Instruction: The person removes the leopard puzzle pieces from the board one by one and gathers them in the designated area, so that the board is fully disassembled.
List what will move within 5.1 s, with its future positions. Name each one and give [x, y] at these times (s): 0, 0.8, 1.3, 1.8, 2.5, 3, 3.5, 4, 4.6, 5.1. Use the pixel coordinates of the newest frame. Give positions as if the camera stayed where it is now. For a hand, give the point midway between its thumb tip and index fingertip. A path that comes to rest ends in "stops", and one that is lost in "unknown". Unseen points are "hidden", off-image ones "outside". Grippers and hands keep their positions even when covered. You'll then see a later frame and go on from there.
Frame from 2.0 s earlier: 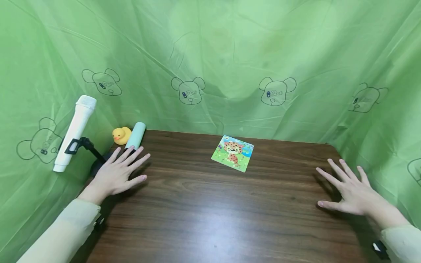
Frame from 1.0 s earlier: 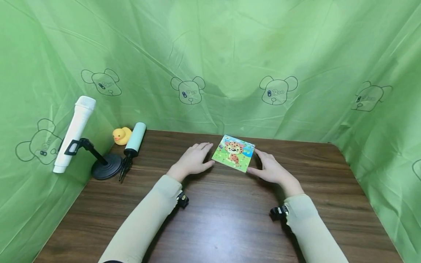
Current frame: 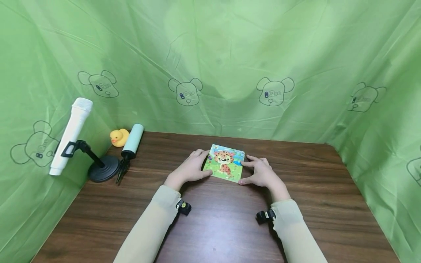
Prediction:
leopard puzzle board: [224, 163] [203, 172] [198, 173] [197, 174] [197, 174] [194, 177] stops
blue-green corner puzzle piece: [237, 156] [237, 156] [237, 156] [237, 156] [237, 156] [237, 156] [237, 156] [237, 156] [208, 164] [208, 164]
left hand: [210, 162] [193, 169] [189, 172] [187, 172] [187, 170] [184, 172] [187, 177] stops
right hand: [239, 172] [217, 179] [214, 180] [210, 165] [210, 168] [208, 170] stops

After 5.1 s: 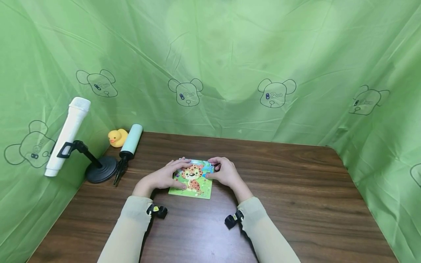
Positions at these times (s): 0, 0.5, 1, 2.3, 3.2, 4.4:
blue-green corner puzzle piece: [208, 167] [208, 168] [211, 168] [300, 168] [302, 170] hidden
right hand: [205, 170] [205, 171] [212, 170] [305, 169] [306, 170] [277, 162]

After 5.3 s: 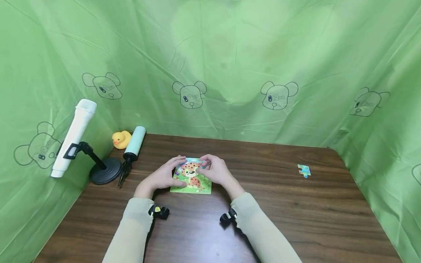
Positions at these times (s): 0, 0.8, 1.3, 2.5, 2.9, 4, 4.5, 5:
orange spotted edge puzzle piece: [193, 164] [194, 165] [193, 164] [194, 164] [194, 164] [233, 156] [259, 153] [279, 160]
right hand: [197, 166] [197, 170] [196, 168] [197, 166] [197, 165] [236, 158] [264, 155] [284, 161]

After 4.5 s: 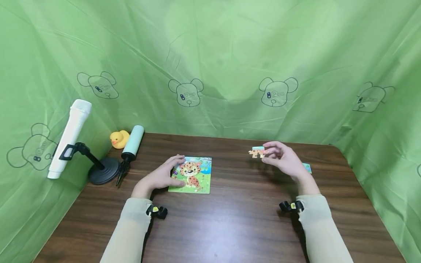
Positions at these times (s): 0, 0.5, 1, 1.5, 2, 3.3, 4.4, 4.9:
orange spotted edge puzzle piece: [258, 152] [279, 158] [285, 163] [285, 165] [283, 165] hidden [283, 165] [283, 165]
right hand: [263, 154] [284, 159] [290, 166] [290, 167] [288, 167] [269, 156] [208, 170] [185, 164]

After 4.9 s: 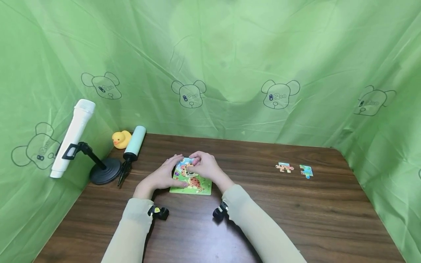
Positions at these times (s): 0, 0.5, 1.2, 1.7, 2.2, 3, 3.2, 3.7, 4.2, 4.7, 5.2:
light blue and orange corner puzzle piece: [185, 164] [184, 164] [185, 163] [185, 163] [186, 163] [199, 158] [208, 157] [233, 156] [249, 157] [260, 162] [263, 165]
right hand: [187, 165] [187, 168] [185, 165] [185, 164] [186, 165] [200, 157] [210, 156] [236, 156] [252, 158] [262, 162] [267, 166]

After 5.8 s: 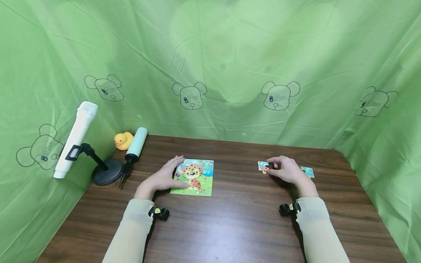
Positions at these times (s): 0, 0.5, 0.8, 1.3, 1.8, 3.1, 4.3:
right hand: [267, 167] [267, 167] [264, 164] [239, 165] [218, 178] [207, 178] [207, 177]

